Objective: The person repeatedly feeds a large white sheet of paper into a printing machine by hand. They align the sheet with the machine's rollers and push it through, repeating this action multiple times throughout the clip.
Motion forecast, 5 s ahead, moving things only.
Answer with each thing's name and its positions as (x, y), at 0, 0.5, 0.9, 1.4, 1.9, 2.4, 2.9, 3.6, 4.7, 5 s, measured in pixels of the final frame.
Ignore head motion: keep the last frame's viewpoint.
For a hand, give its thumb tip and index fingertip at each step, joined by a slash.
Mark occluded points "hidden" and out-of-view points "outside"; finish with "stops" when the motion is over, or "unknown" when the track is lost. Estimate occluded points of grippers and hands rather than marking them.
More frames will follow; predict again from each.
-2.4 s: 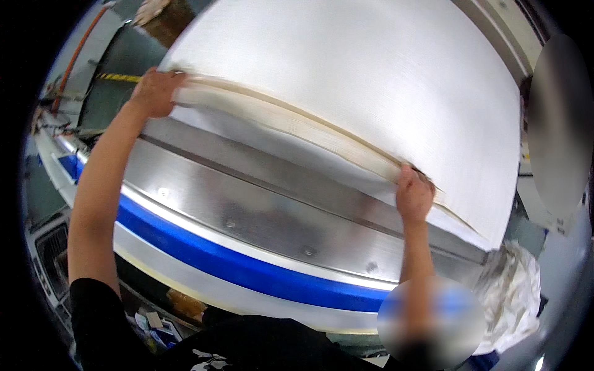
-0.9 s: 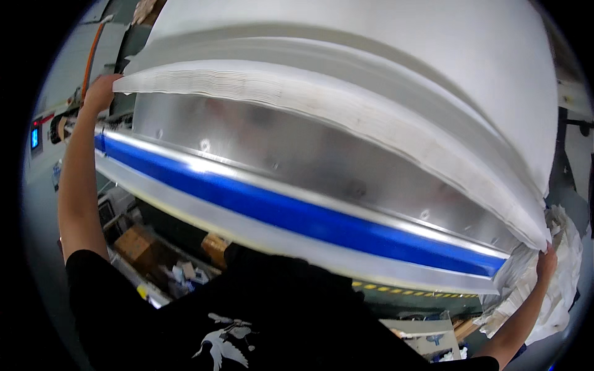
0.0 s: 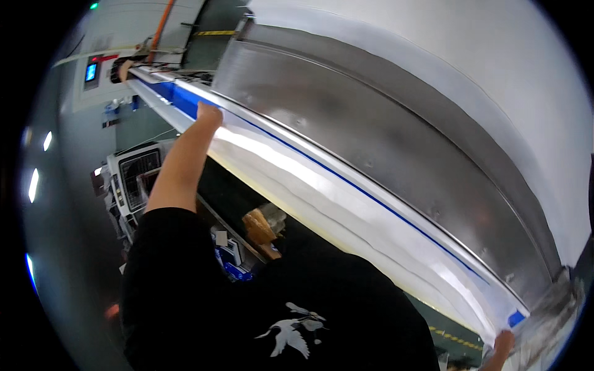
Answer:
long stack of white folded paper: (357, 213) (377, 228) (354, 211) (287, 162) (287, 162) (287, 162) (287, 162) (287, 162) hidden hidden
long stack of white folded paper: hidden hidden hidden hidden hidden (395, 51) (396, 50) (389, 66) (447, 143) (452, 127)
left hand: (217, 116)/(215, 116) (292, 112)/(297, 103) (347, 140)/(354, 133) (306, 98)/(308, 85) (300, 67)/(295, 52) (303, 68)/(297, 51) (291, 47)/(283, 30) (278, 26)/(278, 14) (237, 24)/(242, 20) (244, 22)/(254, 17)
right hand: (500, 339)/(501, 338) (491, 325)/(495, 323) (474, 313)/(480, 306) (481, 277)/(484, 281) (373, 61)/(382, 64) outside outside (307, 7)/(320, 9) (561, 265)/(563, 261) (565, 284)/(569, 274)

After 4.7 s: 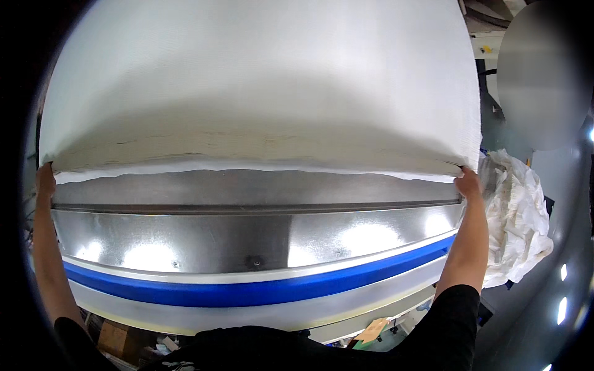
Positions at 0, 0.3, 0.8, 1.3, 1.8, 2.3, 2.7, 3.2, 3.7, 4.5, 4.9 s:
long stack of white folded paper: (260, 153) (233, 153) (208, 269) (229, 290) (209, 296) (250, 261) (233, 272) hidden hidden hidden hidden
left hand: (49, 168)/(50, 160) (48, 174)/(52, 161) (52, 254)/(54, 243) (90, 283)/(90, 279) (71, 254)/(71, 251) (219, 276)/(221, 270) (270, 284)/(276, 278) (203, 271)/(204, 264) (267, 305)/(265, 296) (252, 302)/(247, 293) (253, 301)/(251, 294)
right hand: (460, 175)/(460, 168) (478, 187)/(477, 175) (484, 240)/(482, 230) (448, 265)/(447, 262) (448, 274)/(451, 272) (428, 274)/(428, 266) (408, 266)/(411, 257) (383, 256)/(386, 253) (280, 290)/(285, 285) (249, 297)/(249, 286) (252, 299)/(255, 289)

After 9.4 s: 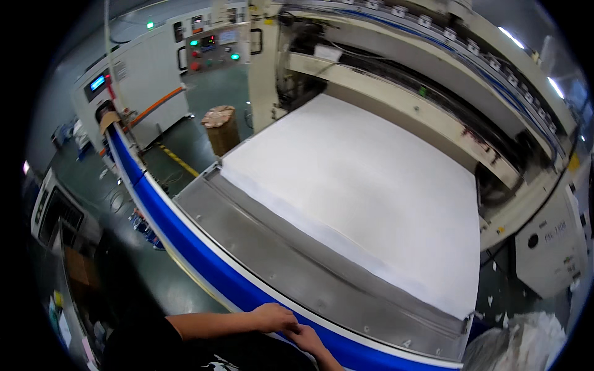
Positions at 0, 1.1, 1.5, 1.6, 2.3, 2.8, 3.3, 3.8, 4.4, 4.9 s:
left hand: (286, 326)/(294, 324) (283, 324)/(290, 324) (285, 326)/(291, 324) (286, 328)/(292, 324) (253, 284)/(258, 281) (233, 216)/(232, 203) (234, 215)/(232, 202) (229, 184)/(228, 170) (230, 176)/(233, 166) (226, 183)/(229, 173)
right hand: (284, 331)/(285, 330) (279, 330)/(279, 328) (281, 331)/(281, 330) (282, 331)/(283, 332) (268, 293)/(271, 294) (253, 198)/(257, 201) (243, 166)/(247, 169) stops

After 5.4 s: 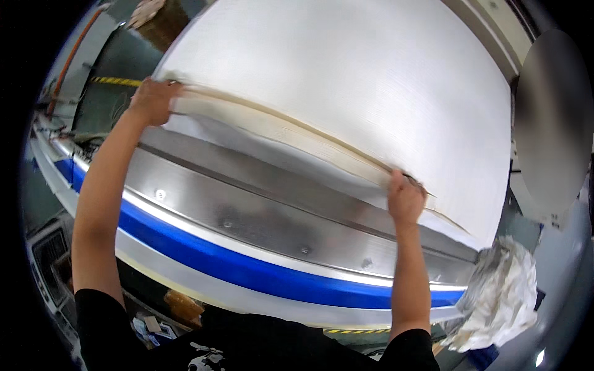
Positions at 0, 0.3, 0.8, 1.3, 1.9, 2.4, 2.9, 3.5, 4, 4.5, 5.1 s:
long stack of white folded paper: (292, 144) (351, 171) (382, 196) (382, 193) (314, 287) (280, 285) (285, 277) (47, 143) stops
left hand: (167, 107)/(179, 90) (167, 90)/(167, 91) (143, 88)/(143, 89) (128, 87)/(138, 80) (110, 221)/(113, 217) (117, 196)/(113, 192) (153, 177)/(156, 168) (195, 143)/(186, 128) (209, 145)/(200, 129) (210, 146)/(199, 130) (183, 91)/(178, 70)
right hand: (397, 175)/(399, 179) (462, 219)/(458, 225) (477, 249)/(478, 245) (495, 263)/(496, 254) (462, 307)/(461, 305) (450, 314)/(451, 314) (427, 315)/(427, 306) (402, 262)/(404, 261) (223, 83)/(230, 81) (201, 65)/(209, 63) (204, 62)/(211, 61)

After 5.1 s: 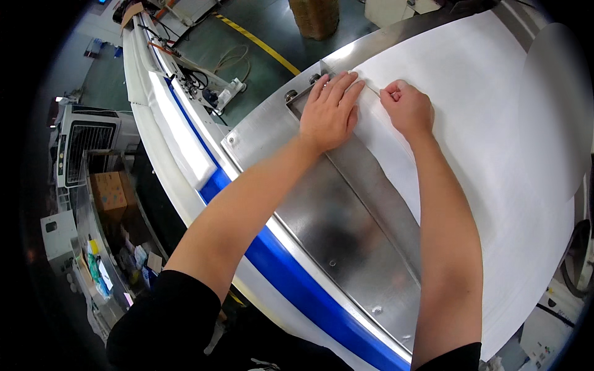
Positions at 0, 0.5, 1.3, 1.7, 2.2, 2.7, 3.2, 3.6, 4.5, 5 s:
long stack of white folded paper: (407, 176) (404, 174) (429, 237) (439, 252) (423, 206) (407, 194) (400, 183) (417, 202) (444, 285) (451, 293)
left hand: (353, 109)/(361, 85) (350, 106)/(358, 90) (321, 103)/(330, 98) (315, 92)/(320, 91) (325, 110)/(344, 93) (338, 115)/(349, 101) (341, 116)/(350, 103) (330, 123)/(347, 109) (279, 61)/(284, 60) (291, 69)/(295, 67)
right hand: (384, 92)/(389, 95) (386, 92)/(391, 94) (476, 296)/(469, 301) (480, 329)/(480, 327) (485, 316)/(488, 310) (394, 140)/(403, 135) (379, 109)/(388, 108) (375, 137)/(386, 131) (481, 348)/(477, 349) (474, 363)/(479, 357)

